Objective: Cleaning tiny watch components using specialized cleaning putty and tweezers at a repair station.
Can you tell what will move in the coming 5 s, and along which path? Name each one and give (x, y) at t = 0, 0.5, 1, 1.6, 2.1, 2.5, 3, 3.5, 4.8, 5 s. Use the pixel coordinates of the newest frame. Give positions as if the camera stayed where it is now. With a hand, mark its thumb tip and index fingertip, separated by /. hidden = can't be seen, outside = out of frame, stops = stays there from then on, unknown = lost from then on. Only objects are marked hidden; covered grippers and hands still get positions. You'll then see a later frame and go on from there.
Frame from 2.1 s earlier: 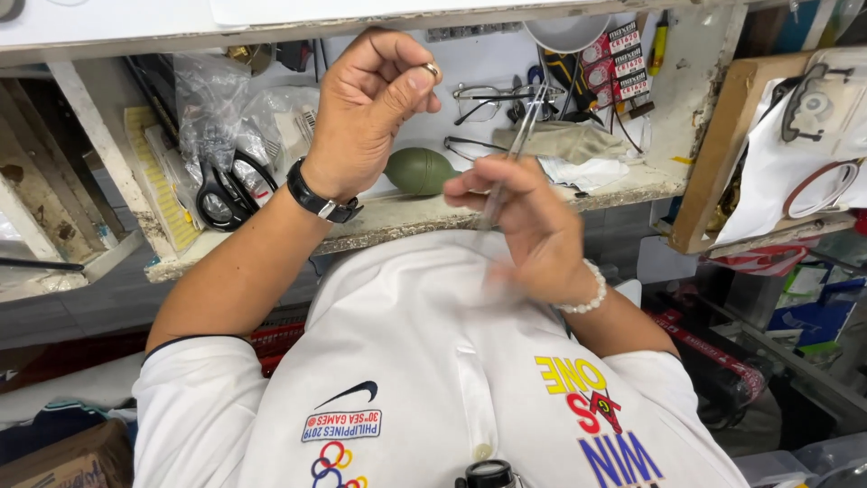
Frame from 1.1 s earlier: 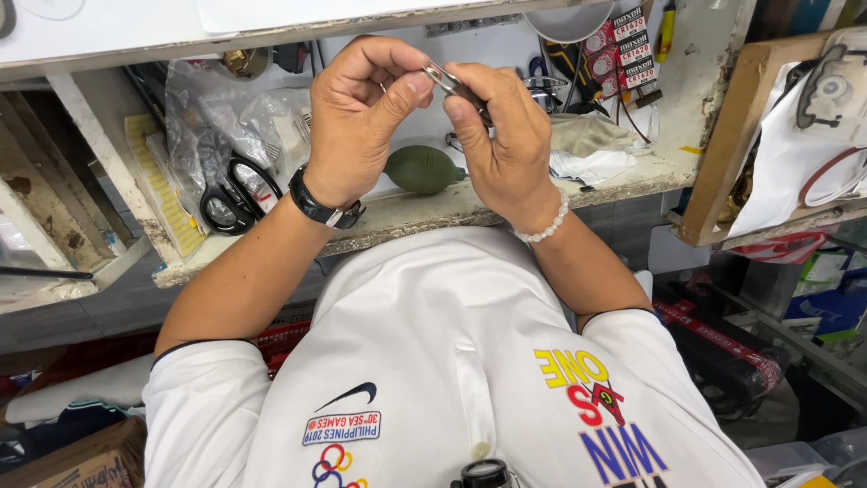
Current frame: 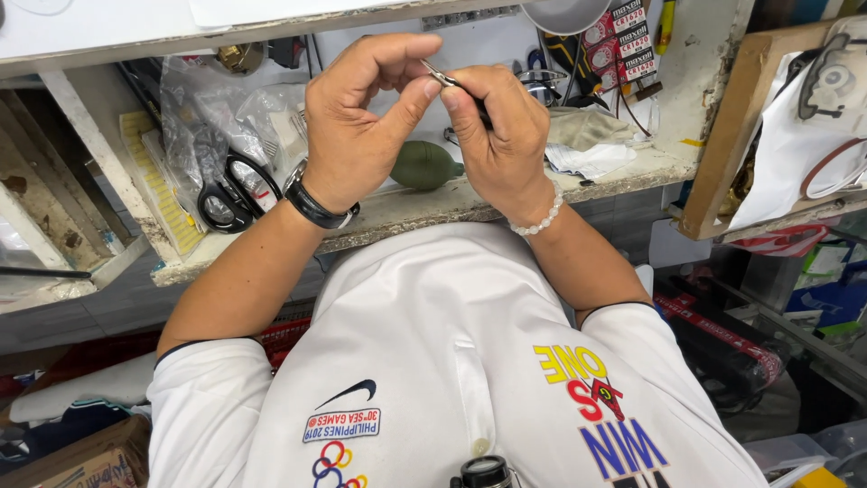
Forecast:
steel tweezers: (463, 92) (456, 89) (453, 88) (461, 88) (488, 94) (462, 96) (467, 97) (464, 93) (560, 52) (575, 45)
small round metal watch part: (436, 76) (421, 67) (432, 78) (425, 72) (422, 68) (426, 73) (429, 76) (429, 69) outside outside
left hand: (433, 79)/(430, 42) (416, 75)/(420, 57) (430, 84)/(426, 70) (423, 82)/(421, 64) (420, 74)/(418, 56) (421, 81)/(423, 65) (426, 80)/(425, 54) (423, 78)/(422, 62) (451, 95)/(433, 103) (456, 118)/(429, 128)
right hand: (454, 94)/(449, 81) (447, 94)/(450, 65) (453, 96)/(451, 81) (449, 96)/(453, 70) (470, 93)/(469, 62) (447, 98)/(450, 74) (456, 97)/(456, 76) (448, 90)/(452, 71) outside (532, 5)/outside

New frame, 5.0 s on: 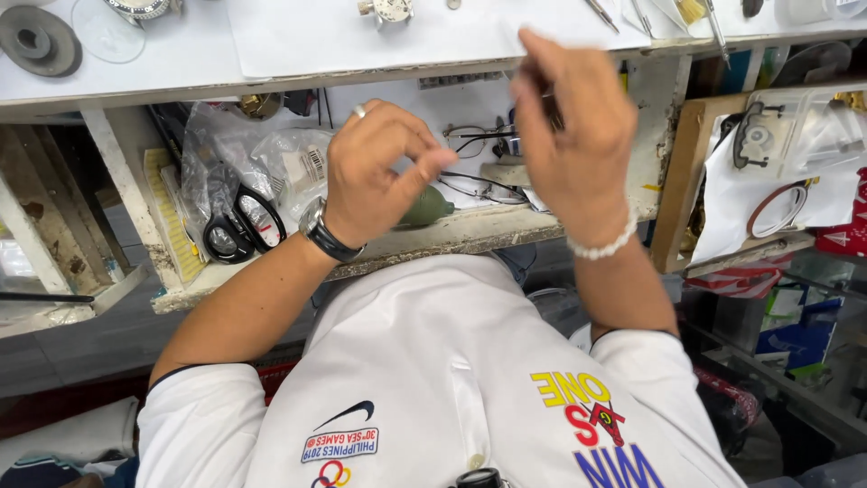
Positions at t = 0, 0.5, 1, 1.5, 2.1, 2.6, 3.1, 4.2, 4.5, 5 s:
steel tweezers: (549, 103) (455, 203) (425, 223) (423, 219) (402, 135) (409, 109) stops
teal cleaning putty: hidden hidden hidden (547, 53) (581, 22) outside outside outside outside outside
left hand: (454, 157)/(429, 166) (440, 183)/(441, 192) (430, 163)/(444, 152) (447, 171)/(445, 153) (413, 73)/(437, 77) (420, 52)/(442, 54) (421, 50)/(441, 57) stops
right hand: (514, 73)/(519, 38) (451, 216)/(451, 129) unknown

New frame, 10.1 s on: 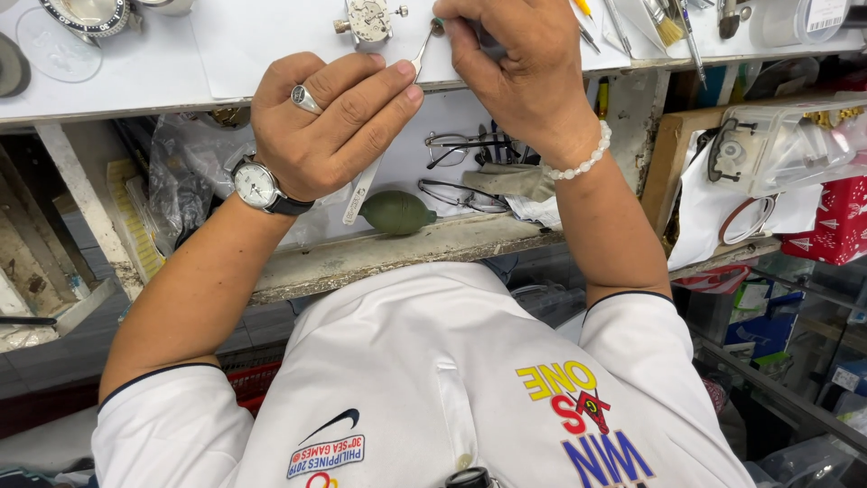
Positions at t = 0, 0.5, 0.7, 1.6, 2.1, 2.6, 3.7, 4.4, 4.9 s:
steel tweezers: (382, 140) (378, 139) (377, 139) (377, 138) (377, 137) (377, 135) (381, 135) (380, 134) (371, 119)
teal cleaning putty: (438, 22) (435, 24) (434, 25) (443, 30) (449, 29) (448, 26) (459, 9) (460, 23) (440, 29)
left hand: (396, 82)/(415, 90) (393, 78)/(411, 88) (393, 76)/(407, 85) (395, 78)/(410, 88) (396, 78)/(409, 87) (392, 75)/(410, 85) (394, 76)/(413, 83) (396, 76)/(413, 87) (398, 73)/(404, 64)
right hand: (461, 12)/(450, 25) (455, 9)/(444, 14) (460, 7)/(456, 14) (463, 21)/(449, 17) (464, 27)/(454, 21) (470, 21)/(456, 16) (478, 11)/(461, 10) (474, 21)/(460, 16) (456, 24)/(447, 15)

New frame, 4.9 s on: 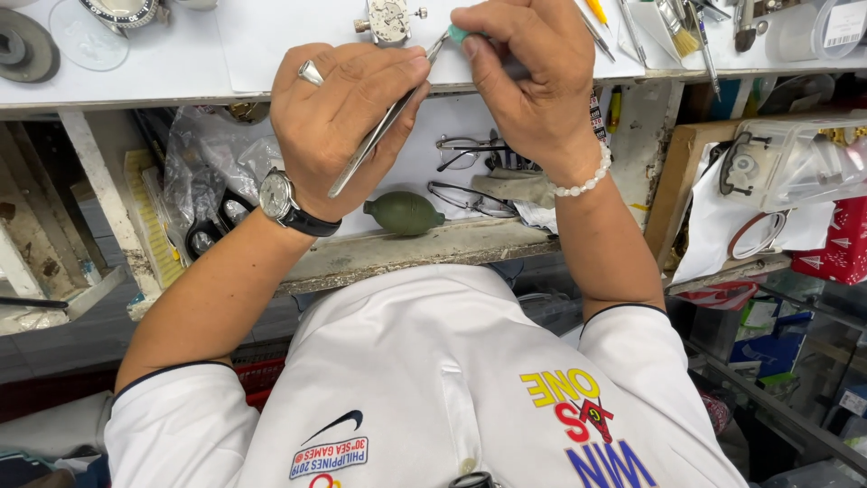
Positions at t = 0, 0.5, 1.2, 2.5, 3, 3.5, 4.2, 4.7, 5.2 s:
steel tweezers: (387, 119) (379, 106) (372, 82) (405, 117) stops
small round metal watch part: (450, 34) (454, 31) (461, 27) stops
teal cleaning putty: (458, 34) (452, 32) (503, 3) (472, 14) (466, 12) (465, 15) (464, 20) (474, 23) (466, 20)
left hand: (416, 75)/(422, 66) (416, 64)/(417, 61) (424, 60)/(403, 44) (415, 89)/(423, 98) stops
right hand: (475, 29)/(466, 20) (471, 27)/(462, 13) (522, 12)/(516, 10) (496, 11)/(479, 15) (489, 6)/(471, 13) outside/(516, 7) (487, 15)/(475, 26) (492, 19)/(483, 28) (494, 18)/(480, 31)

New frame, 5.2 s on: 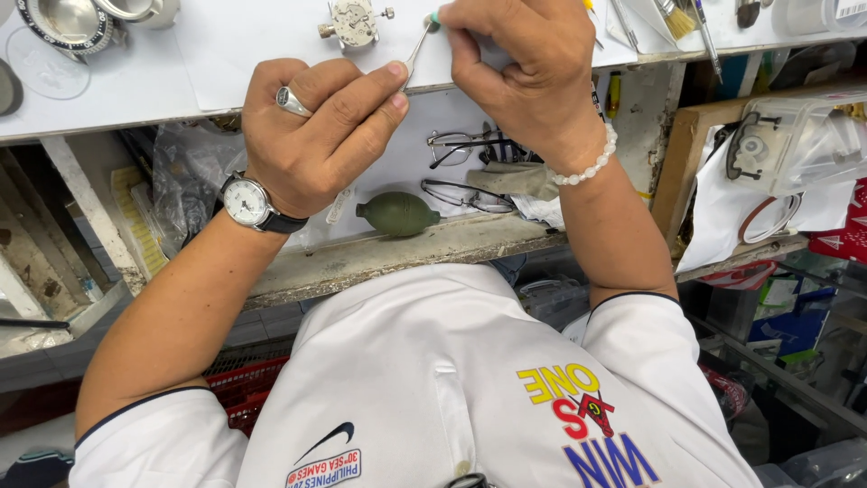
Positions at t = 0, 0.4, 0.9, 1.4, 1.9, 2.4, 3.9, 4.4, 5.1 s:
right hand: (467, 12)/(453, 28) (473, 8)/(457, 30) (470, 7)/(455, 24) (460, 12)/(451, 27) (448, 13)/(455, 33) (463, 11)/(453, 22) stops

